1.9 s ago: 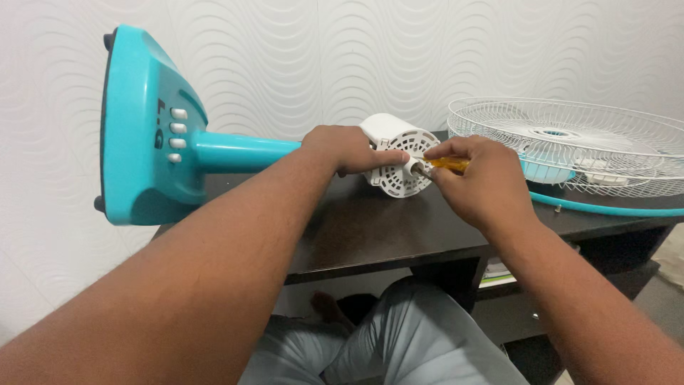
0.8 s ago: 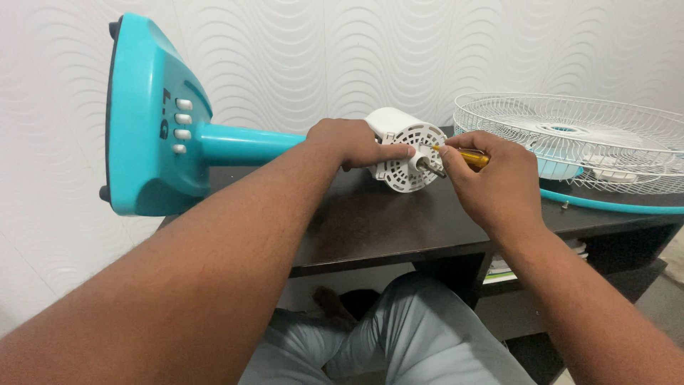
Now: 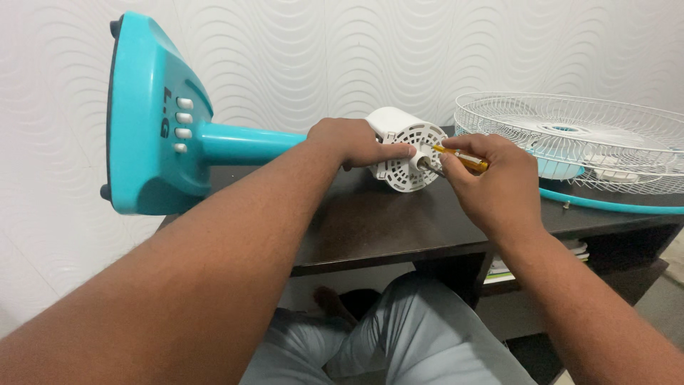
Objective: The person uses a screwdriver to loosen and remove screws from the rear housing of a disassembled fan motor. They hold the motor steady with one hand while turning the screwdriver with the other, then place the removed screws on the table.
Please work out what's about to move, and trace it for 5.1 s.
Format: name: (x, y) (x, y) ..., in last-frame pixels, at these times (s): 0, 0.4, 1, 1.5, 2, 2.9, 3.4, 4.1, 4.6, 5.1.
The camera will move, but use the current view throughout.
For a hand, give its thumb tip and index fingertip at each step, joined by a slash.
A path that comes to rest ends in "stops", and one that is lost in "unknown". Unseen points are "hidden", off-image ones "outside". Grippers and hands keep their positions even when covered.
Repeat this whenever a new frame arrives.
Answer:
yellow-handled screwdriver: (460, 156) (459, 156) (460, 156) (459, 152) (459, 151) (466, 152) (467, 152) (449, 150) (463, 156) (476, 142)
right hand: (443, 157)/(446, 144) (445, 161)/(447, 147) (446, 161)/(447, 145) (443, 153)/(454, 147) (439, 150)/(446, 140) (450, 142)/(458, 143) (450, 142)/(451, 146) (458, 142)/(472, 157) (448, 150)/(457, 168) (456, 140)/(454, 128)

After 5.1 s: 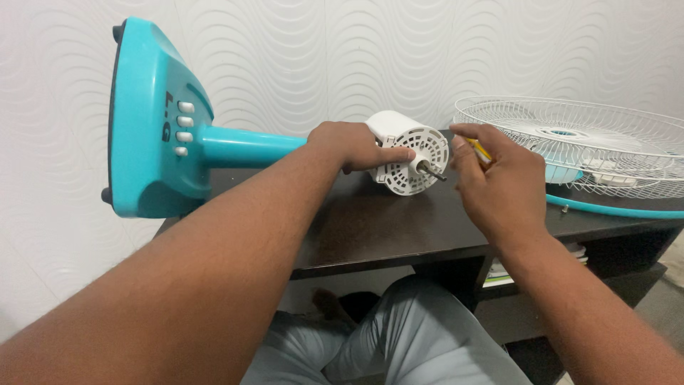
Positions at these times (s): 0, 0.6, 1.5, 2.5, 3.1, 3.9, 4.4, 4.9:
yellow-handled screwdriver: (476, 148) (445, 126) (449, 116) (454, 118) stops
right hand: (455, 146)/(454, 133) (423, 148)/(430, 152) stops

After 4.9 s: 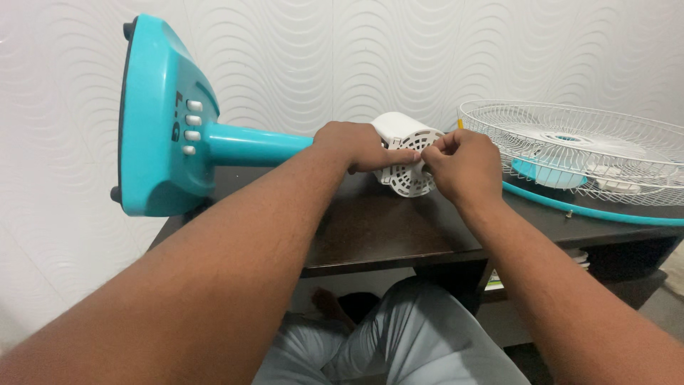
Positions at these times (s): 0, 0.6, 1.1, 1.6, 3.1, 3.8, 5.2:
yellow-handled screwdriver: (460, 124) (460, 122) (458, 121) (456, 125) (458, 127) (460, 121) (657, 203)
right hand: (430, 153)/(436, 157) (430, 152)/(436, 154) (427, 154)/(436, 158) (425, 149)/(436, 158) (424, 154)/(433, 166) (424, 155)/(436, 159) (604, 223)/(613, 220)

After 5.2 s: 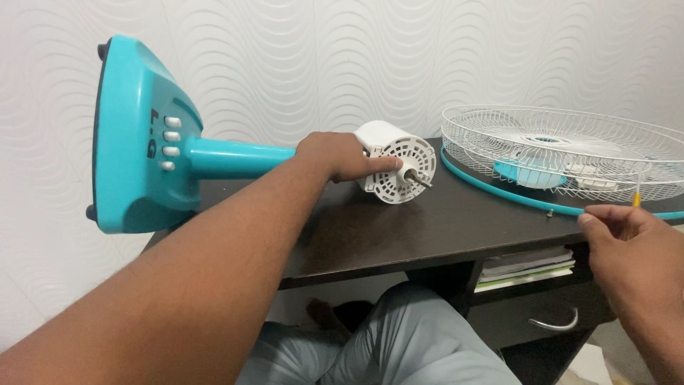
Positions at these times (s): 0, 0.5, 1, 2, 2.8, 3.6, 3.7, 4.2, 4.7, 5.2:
yellow-handled screwdriver: (637, 199) (614, 196) (608, 195) (459, 202) (443, 207) (441, 198) (440, 192) (431, 205) stops
teal fan body with white motor: (239, 159) (240, 162) (239, 161) (240, 160) (237, 168) (237, 154) (237, 148) (239, 171) (229, 169) (235, 169)
left hand: (401, 171)/(358, 173) (402, 171)/(360, 170) (401, 172)/(359, 172) (405, 164)/(362, 173) (401, 168)/(373, 162) (407, 160)/(384, 155) (409, 155)/(384, 160) (403, 173)/(386, 156) (398, 171)/(377, 161) (398, 173)/(376, 165)
right hand: (587, 220)/(597, 217) (576, 219)/(583, 221) (569, 222)/(578, 214) (457, 179)/(442, 187) (440, 205)/(437, 211) (437, 188)/(442, 202) (442, 175)/(447, 209) (434, 200)/(438, 211) (432, 205)/(439, 213) (435, 197)/(443, 229)

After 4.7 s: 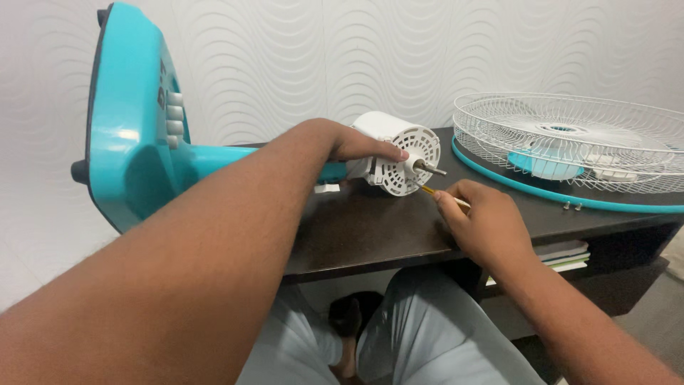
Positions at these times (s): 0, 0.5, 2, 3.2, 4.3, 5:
left hand: (406, 163)/(384, 155) (406, 165)/(383, 159) (402, 165)/(378, 166) (407, 148)/(375, 174) stops
right hand: (440, 197)/(447, 206) (444, 189)/(452, 223) (432, 198)/(439, 207) (433, 207)/(437, 190) (439, 193)/(439, 204) (436, 194)/(438, 203)

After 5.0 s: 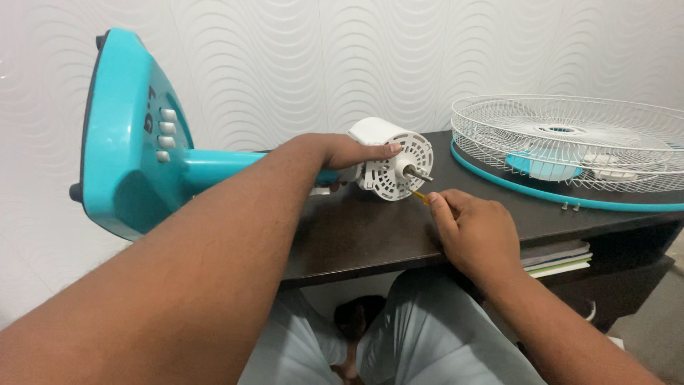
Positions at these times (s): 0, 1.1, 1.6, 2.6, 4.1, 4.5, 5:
right hand: (433, 195)/(436, 204) (436, 192)/(443, 215) (438, 201)/(437, 210) (423, 215)/(421, 194) (422, 204)/(431, 210) (422, 208)/(427, 196) (423, 210)/(430, 211)

